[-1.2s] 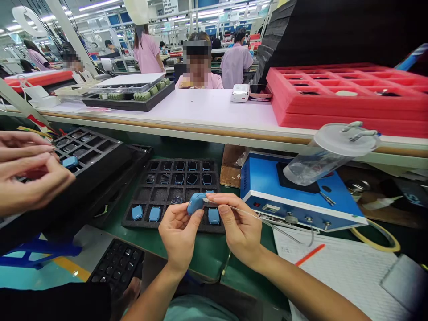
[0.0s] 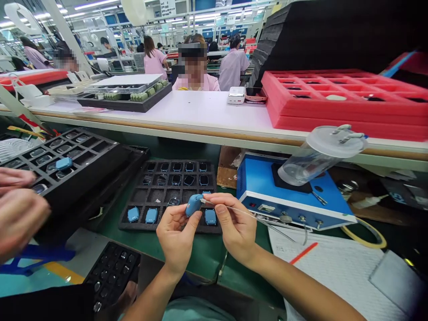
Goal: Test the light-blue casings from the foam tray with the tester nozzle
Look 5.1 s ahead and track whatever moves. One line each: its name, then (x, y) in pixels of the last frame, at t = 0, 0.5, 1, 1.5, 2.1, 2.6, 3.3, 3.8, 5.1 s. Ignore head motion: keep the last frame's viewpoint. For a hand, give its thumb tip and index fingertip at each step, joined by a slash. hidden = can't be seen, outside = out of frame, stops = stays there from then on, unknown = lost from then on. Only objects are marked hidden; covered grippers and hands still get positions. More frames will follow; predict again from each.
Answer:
light-blue watch casing: (194, 204) (194, 200) (194, 200) (194, 201) (194, 201) (194, 201) (193, 201) (193, 201) (178, 191)

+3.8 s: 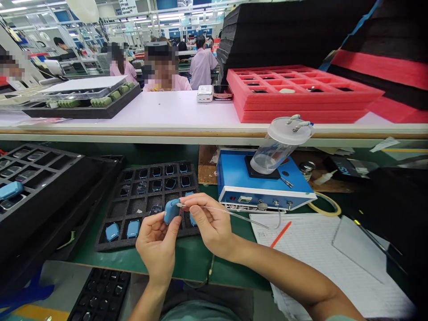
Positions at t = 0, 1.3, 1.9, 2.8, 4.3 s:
light-blue watch casing: (172, 210) (155, 201) (129, 215) (93, 233) (165, 217)
tester nozzle on clear tube: (182, 205) (182, 201) (193, 185) hidden hidden
tiny white part: (139, 210) hidden hidden hidden (169, 218)
left hand: (178, 217)/(165, 214) (162, 204)/(149, 199) (147, 204)/(146, 202) (88, 238)/(98, 237) (164, 219)/(166, 209)
right hand: (193, 207)/(182, 207) (195, 204)/(185, 203) (204, 187)/(196, 184) (141, 219)/(137, 222) (173, 218)/(174, 217)

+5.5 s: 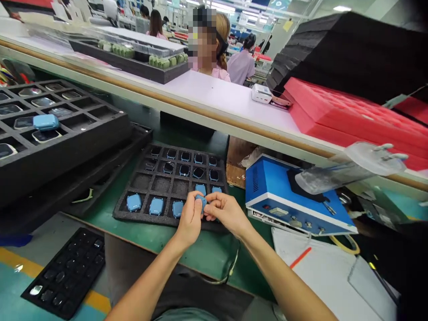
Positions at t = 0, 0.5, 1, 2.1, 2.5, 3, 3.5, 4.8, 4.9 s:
light-blue watch casing: (200, 203) (194, 195) hidden (221, 202) (220, 202) (220, 202) (218, 199) stops
tester nozzle on clear tube: hidden (213, 203) (234, 186) (228, 202) stops
left hand: (206, 198)/(204, 198) (202, 194)/(197, 191) unknown
right hand: (200, 206)/(204, 201) (253, 249)/(245, 246) (237, 201)/(237, 189) (243, 205)/(236, 201) (243, 204)/(236, 201) (243, 204)/(236, 201) (245, 202)/(237, 198) (241, 202)/(236, 199) (241, 202)/(236, 200)

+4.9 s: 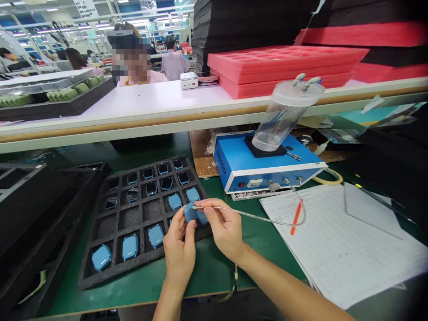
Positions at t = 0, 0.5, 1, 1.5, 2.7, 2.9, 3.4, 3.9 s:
light-blue watch casing: (190, 212) (190, 212) (189, 211) (187, 210) (158, 218) (153, 219) stops
light-blue watch casing: (183, 177) (183, 177) (183, 177) (183, 177) (186, 186) (186, 187) (183, 209) (188, 211)
tester nozzle on clear tube: (197, 207) (197, 207) (198, 204) (197, 205) (219, 202) (211, 201) (194, 208) (195, 205)
left hand: (192, 220)/(188, 206) (192, 220)/(187, 207) (192, 217)/(186, 205) (184, 217)/(181, 208) (193, 166)/(190, 168) (187, 183)/(187, 180) (184, 212)/(177, 203) (190, 213)/(182, 206)
right hand: (206, 207)/(200, 207) (206, 207)/(199, 206) (206, 204)/(197, 203) (207, 208)/(200, 207) (233, 198)/(222, 199) (222, 197)/(212, 197) (207, 210)/(198, 209) (208, 208)/(200, 205)

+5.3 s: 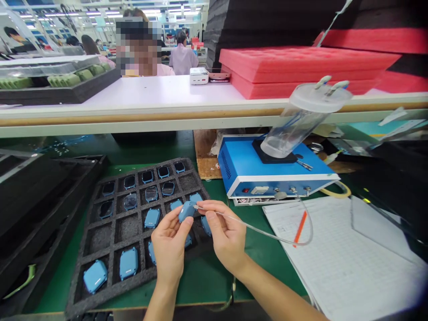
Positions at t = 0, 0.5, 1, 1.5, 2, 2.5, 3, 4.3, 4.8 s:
light-blue watch casing: (187, 211) (187, 209) (187, 209) (186, 209) (186, 212) (186, 209) (150, 218) (123, 233) (123, 233)
light-blue watch casing: (168, 188) (168, 188) (168, 188) (168, 188) (168, 188) (168, 188) (168, 188) (172, 189) (185, 218)
tester nozzle on clear tube: (198, 207) (199, 205) (198, 205) (198, 206) (197, 207) (198, 206) (208, 210) (207, 209) (201, 214)
left hand: (191, 217)/(182, 207) (191, 213)/(180, 204) (191, 214)/(179, 203) (190, 213)/(180, 204) (190, 216)/(182, 206) (190, 215)/(181, 205) (153, 224)/(144, 217) (173, 189)/(172, 178) (192, 219)/(178, 212)
right hand: (209, 212)/(200, 210) (208, 209)/(199, 206) (208, 209)/(198, 206) (207, 209)/(199, 207) (207, 212)/(199, 209) (207, 212)/(200, 209) (219, 216)/(212, 212) (216, 211)/(206, 209) (215, 221)/(206, 218)

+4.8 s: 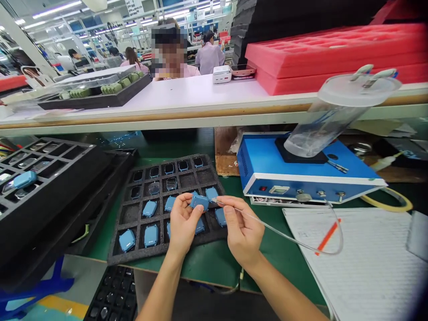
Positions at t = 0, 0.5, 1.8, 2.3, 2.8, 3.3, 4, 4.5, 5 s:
right hand: (226, 208)/(218, 204) (219, 210)/(210, 205) (219, 208)/(210, 204) (218, 208)/(210, 204) (218, 208)/(209, 205) (218, 209)/(209, 206) (217, 205)/(209, 201) (217, 205)/(208, 201) (215, 206)/(206, 204)

